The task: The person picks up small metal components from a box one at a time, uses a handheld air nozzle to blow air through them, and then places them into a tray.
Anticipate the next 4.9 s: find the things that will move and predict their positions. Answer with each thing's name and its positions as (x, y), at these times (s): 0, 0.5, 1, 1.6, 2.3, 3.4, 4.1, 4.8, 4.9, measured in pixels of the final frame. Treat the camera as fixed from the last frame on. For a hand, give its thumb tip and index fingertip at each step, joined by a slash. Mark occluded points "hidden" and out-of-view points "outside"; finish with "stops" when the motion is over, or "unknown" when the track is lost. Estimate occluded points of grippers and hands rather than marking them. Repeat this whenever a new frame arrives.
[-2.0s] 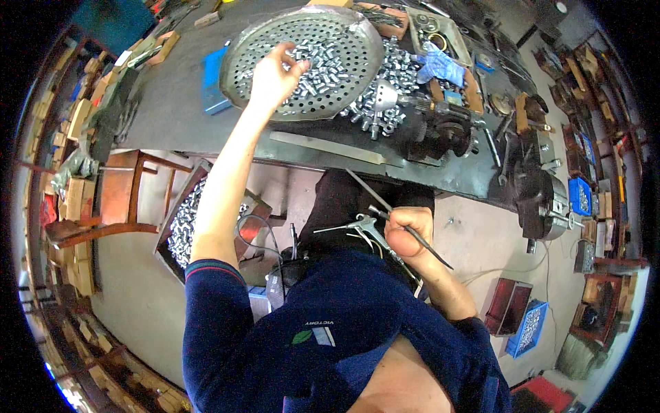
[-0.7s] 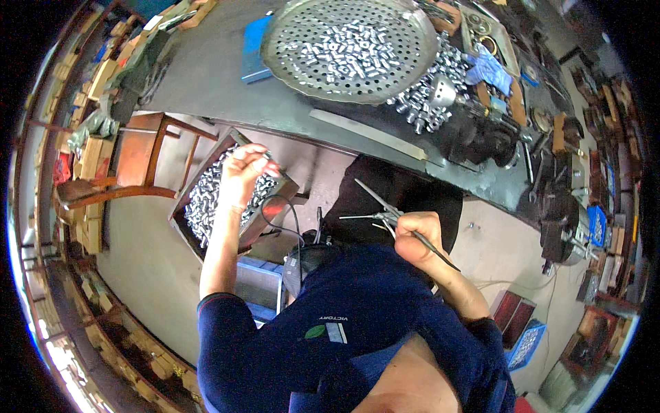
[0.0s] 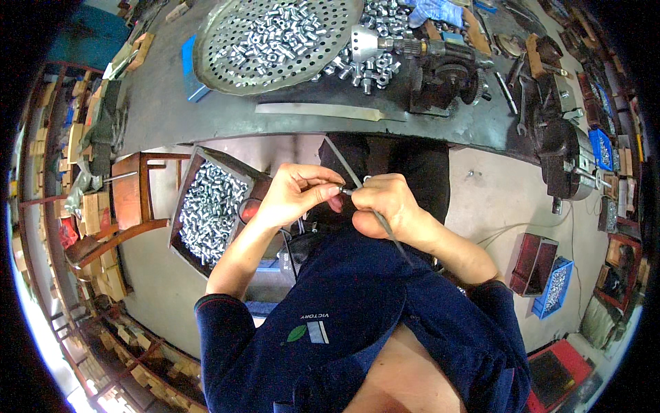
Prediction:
long thin metal file tool: (369, 201) (387, 209) (382, 185) (398, 185) (382, 192) (381, 196) (368, 193) (384, 211) (379, 213)
small silver metal fitting: (338, 189) (305, 159) (319, 143) hidden hidden hidden hidden hidden hidden
small silver metal fitting: hidden hidden hidden hidden hidden (218, 164) (329, 187) (307, 161) (308, 162)
left hand: (337, 191)/(341, 184) (309, 165)/(308, 156) (321, 149)/(321, 135) (193, 128)/(185, 119) (216, 172)/(207, 169) (221, 168)/(218, 161) (320, 176)/(334, 184) (311, 169)/(309, 157) (309, 171)/(308, 158)
right hand: (352, 223)/(370, 209) (377, 239)/(404, 222) (363, 206)/(387, 198) (391, 206)/(407, 206) (372, 212)/(394, 211) (375, 215)/(390, 213) (357, 219)/(376, 204) (373, 243)/(400, 223) (369, 247)/(397, 225)

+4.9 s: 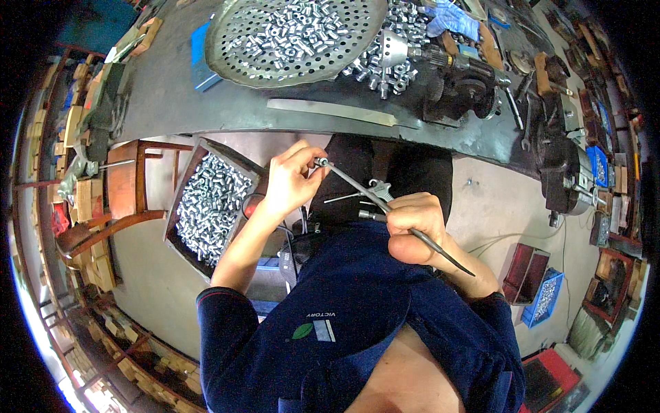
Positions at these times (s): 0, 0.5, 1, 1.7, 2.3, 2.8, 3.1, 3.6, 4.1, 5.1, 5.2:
long thin metal file tool: (398, 218) (389, 193) (408, 192) (397, 193) (400, 197) (396, 199) (389, 203) (385, 198) (381, 197) (388, 209) (384, 204)
small silver metal fitting: (321, 162) (331, 147) hidden hidden hidden hidden hidden hidden hidden hidden hidden
small silver metal fitting: hidden hidden hidden hidden hidden (225, 165) (281, 165) (328, 185) (349, 184) (317, 159) (322, 163)
left hand: (321, 170)/(321, 158) (331, 154)/(331, 141) (246, 41)/(238, 34) (218, 163)/(208, 159) (213, 165)/(207, 163) (218, 159)/(220, 158) (275, 154)/(280, 155) (319, 166)/(337, 185) (347, 177)/(353, 180) (316, 165)/(318, 154) (321, 170)/(323, 158)
right hand: (390, 252)/(412, 231) (369, 211)/(394, 202) (396, 213)/(423, 210) (389, 210)/(413, 210) (383, 220)/(407, 215) (388, 218)/(405, 215) (380, 223)/(400, 218) (367, 226)/(392, 210) (366, 215)/(379, 208) (377, 240)/(401, 223) (365, 227)/(392, 219)

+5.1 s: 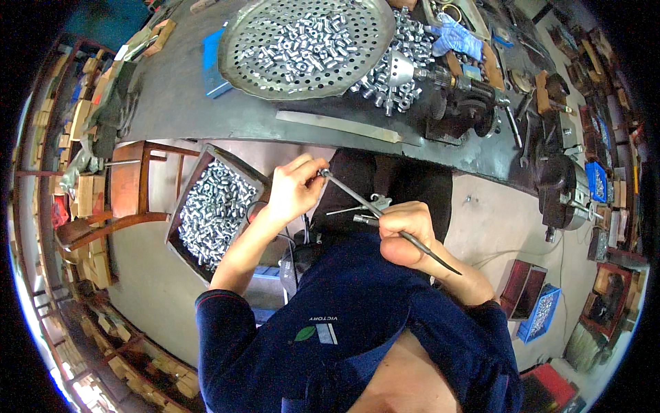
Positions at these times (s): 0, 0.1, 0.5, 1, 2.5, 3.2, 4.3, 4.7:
long thin metal file tool: (390, 222) (386, 217) (406, 202) (403, 208) (396, 216) (389, 218) (400, 237) (380, 219)
small silver metal fitting: (323, 172) (328, 176) (333, 127) hidden hidden hidden hidden hidden
small silver metal fitting: hidden hidden hidden hidden (222, 176) (334, 200) (326, 184) (350, 195)
left hand: (322, 178)/(324, 167) (326, 183)/(329, 172) (331, 132)/(331, 119) (223, 111)/(211, 100) (223, 177)/(221, 174) (324, 192)/(343, 198) (329, 189)/(328, 179) (346, 199)/(351, 187)
right hand: (378, 250)/(402, 236) (367, 239)/(393, 231) (388, 227)/(410, 219) (395, 223)/(413, 225) (389, 234)/(408, 231) (371, 245)/(395, 228) (392, 270)/(413, 251) (359, 230)/(378, 222)

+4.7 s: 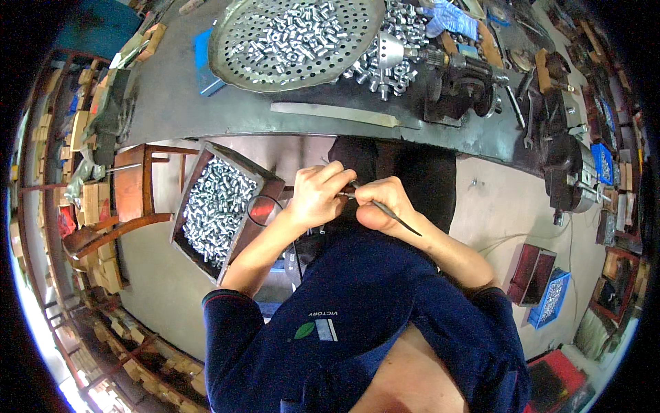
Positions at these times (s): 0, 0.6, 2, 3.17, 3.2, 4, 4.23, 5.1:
long thin metal file tool: (379, 205) (407, 196) (388, 199) (386, 208) (374, 206) (403, 194) (392, 193) (386, 200)
left hand: (344, 187)/(349, 175) (233, 70)/(225, 61) (323, 170)/(343, 185) (329, 180)/(334, 170) (334, 181)/(339, 171) (198, 118)/(194, 112) (221, 174)/(218, 167) (213, 169)/(218, 159)
right hand: (359, 219)/(378, 209) (397, 217)/(413, 216) (369, 231)/(396, 213) (362, 226)/(385, 216) (357, 222)/(380, 211) (391, 217)/(411, 214) (382, 214)/(403, 211) (375, 221)/(398, 215)

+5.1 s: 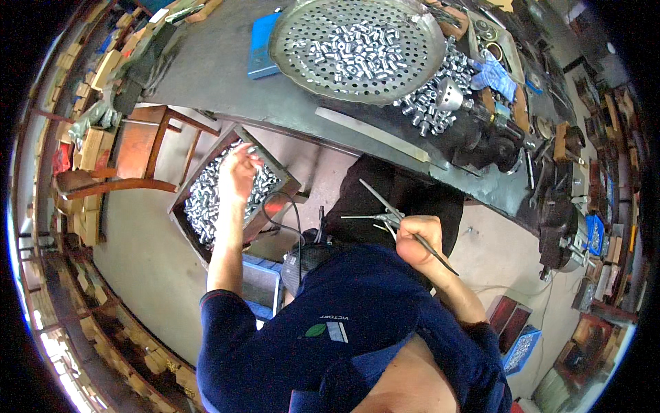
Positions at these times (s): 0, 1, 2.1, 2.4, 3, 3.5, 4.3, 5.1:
long thin metal file tool: (408, 225) (410, 221) (442, 214) (430, 221) (423, 218) (414, 222) (414, 228) (426, 242)
small silver metal fitting: (252, 150) (381, 204) (364, 108) hidden hidden hidden hidden hidden
small silver metal fitting: hidden hidden hidden hidden hidden (254, 144) (387, 211) (361, 176)
left hand: (240, 152)/(248, 144) (383, 210)/(386, 202) (364, 112)/(366, 103) (317, 45)/(310, 31) (244, 154)/(238, 144) (260, 150)/(257, 140) (385, 210)/(387, 208) (359, 180)/(365, 169)
right hand: (395, 242)/(415, 241) (388, 236)/(408, 233) (421, 231)/(437, 230) (417, 239)/(431, 240) (411, 234)/(423, 238) (404, 237)/(421, 238) (396, 248)/(415, 241) (417, 275)/(431, 259)

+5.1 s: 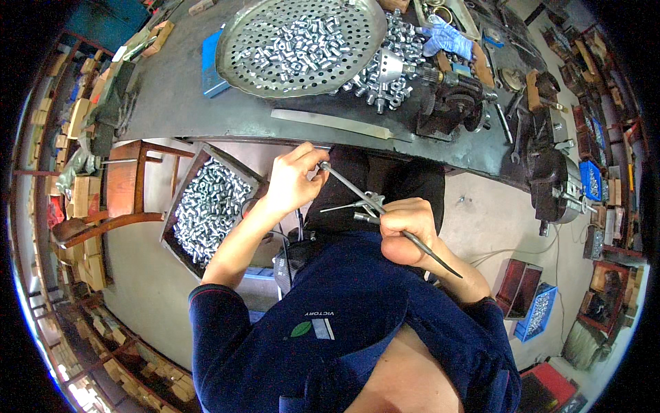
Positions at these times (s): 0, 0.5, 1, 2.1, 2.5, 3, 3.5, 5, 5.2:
long thin metal file tool: (391, 219) (374, 204) (403, 197) (383, 203) (377, 202) (380, 207) (386, 198) (397, 200) (397, 201)
small silver metal fitting: (323, 166) (341, 173) (293, 42) hidden hidden hidden hidden hidden hidden
small silver metal fitting: hidden hidden hidden hidden (277, 167) (347, 194) (360, 189) hidden hidden
left hand: (322, 171)/(324, 159) (338, 180)/(342, 168) (299, 51)/(292, 40) (219, 169)/(215, 165) (266, 160)/(272, 157) (346, 179)/(350, 190) (357, 188)/(362, 182) (271, 47)/(263, 34) (201, 119)/(200, 112)
right hand: (384, 254)/(404, 235) (347, 218)/(373, 206) (389, 216)/(409, 215) (377, 221)/(391, 221) (365, 222)/(388, 218) (367, 225)/(384, 215) (370, 211)/(388, 211) (386, 220)/(402, 219) (389, 220)/(404, 220)

